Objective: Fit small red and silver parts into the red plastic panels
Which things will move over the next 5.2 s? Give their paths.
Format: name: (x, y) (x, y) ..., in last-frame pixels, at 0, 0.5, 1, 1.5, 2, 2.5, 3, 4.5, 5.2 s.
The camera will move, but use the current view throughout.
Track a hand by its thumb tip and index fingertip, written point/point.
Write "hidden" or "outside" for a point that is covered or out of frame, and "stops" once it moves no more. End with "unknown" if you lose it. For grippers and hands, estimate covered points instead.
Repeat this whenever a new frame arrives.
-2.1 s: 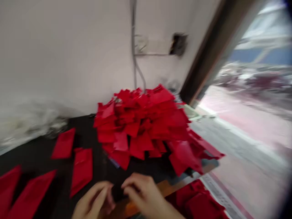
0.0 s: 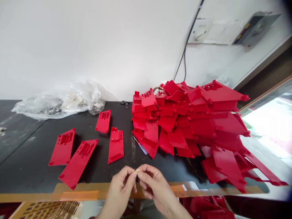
right hand: (137, 171)/(137, 175) (178, 185)/(172, 183) (168, 202)/(164, 200) (123, 180)/(121, 186) (130, 174)/(129, 181) (127, 171)/(126, 179) (129, 172)/(128, 180) (137, 162)/(137, 166) (148, 194)/(146, 199)

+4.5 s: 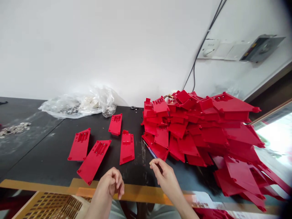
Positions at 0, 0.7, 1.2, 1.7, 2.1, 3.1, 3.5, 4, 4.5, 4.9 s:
plastic bag of small red parts: hidden (176, 178) (201, 196) (184, 186) (147, 153) (83, 118) (66, 128) (107, 119) (104, 111) (99, 118)
red plastic panel with tab: (127, 148) (127, 148) (127, 148) (127, 148) (127, 148) (127, 148) (127, 148) (127, 151) (122, 134) (116, 133)
red plastic panel with slots: (115, 124) (115, 124) (115, 124) (115, 124) (115, 124) (114, 123) (101, 127) (99, 127) stops
left hand: (117, 180)/(115, 184) (158, 181)/(154, 157) (186, 195)/(195, 170) (171, 176)/(178, 171) (141, 143)/(138, 134) (77, 112)/(74, 108) (60, 120)/(56, 115) (101, 112)/(98, 106) (99, 103)/(95, 98) (91, 109)/(90, 103)
right hand: (151, 163)/(150, 167) (161, 196)/(159, 201) unknown

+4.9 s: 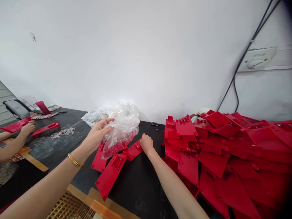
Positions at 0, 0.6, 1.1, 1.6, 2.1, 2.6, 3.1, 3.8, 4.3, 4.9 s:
plastic bag of small red parts: (120, 135) (131, 146) (145, 152) (143, 156) (142, 150) (145, 133) (146, 142) (133, 144) (131, 144) (128, 145)
clear bag of small silver parts: hidden hidden hidden hidden hidden hidden (148, 125) (148, 129) (148, 131) (145, 140)
red plastic panel with tab: (135, 150) (125, 149) (116, 148) stops
left hand: (115, 126)/(114, 120) (124, 138)/(127, 130) (141, 161)/(144, 148) (135, 152)/(139, 142) (134, 157)/(137, 139) (136, 136)/(142, 123) (136, 143)/(141, 131) (126, 144)/(128, 139) unknown
right hand: (140, 139)/(142, 137) (145, 132)/(145, 132) (160, 157)/(155, 148) (154, 159)/(151, 160) (147, 134)/(145, 135) (152, 120)/(151, 121) (155, 109)/(152, 112) (151, 116)/(152, 118) (149, 119)/(151, 119) (143, 130)/(146, 130)

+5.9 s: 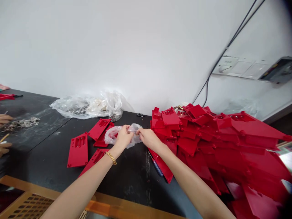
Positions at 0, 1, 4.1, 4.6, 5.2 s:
clear bag of small silver parts: (134, 134) (133, 137) (139, 145) stops
thin blue-handled tool: (156, 166) (156, 151) hidden hidden hidden
left hand: (134, 131)/(132, 128) (127, 143)/(126, 134) (132, 142)/(132, 136) (132, 137)/(132, 138) (131, 136)/(130, 136)
right hand: (141, 133)/(137, 134) (156, 152)/(155, 150) (132, 143)/(134, 140) (131, 143)/(132, 139) (131, 137)/(132, 136)

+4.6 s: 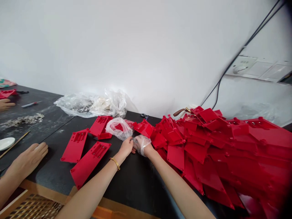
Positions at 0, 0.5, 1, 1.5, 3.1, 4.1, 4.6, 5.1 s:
wooden-handled awl: hidden hidden hidden hidden hidden hidden (138, 145) (148, 153)
handful of small silver parts: hidden hidden (150, 152) hidden (137, 166) stops
left hand: (136, 139)/(135, 140) (134, 138)/(133, 138) (134, 137)/(133, 136) (135, 180)/(132, 158) (125, 157)/(125, 147) (123, 134)/(122, 130) (128, 132)/(127, 128) (130, 135)/(130, 130)
right hand: (134, 145)/(135, 141) (135, 139)/(136, 138) (147, 146)/(147, 150) (131, 163)/(131, 167) (134, 142)/(138, 141) (132, 144)/(137, 148) (137, 145)/(138, 143) (152, 157)/(150, 152)

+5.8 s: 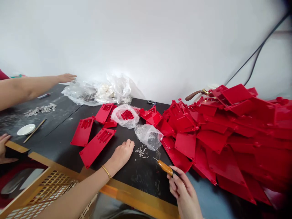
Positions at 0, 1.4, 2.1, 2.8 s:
wooden-handled awl: (165, 167) (164, 173) (161, 172) (144, 176)
left hand: (132, 146)/(131, 148) (120, 161)/(122, 158) (119, 162)/(121, 163) (128, 171)/(129, 169)
right hand: (172, 174)/(171, 168) (172, 176)/(169, 172) (168, 176)/(166, 171) (149, 181)/(149, 175)

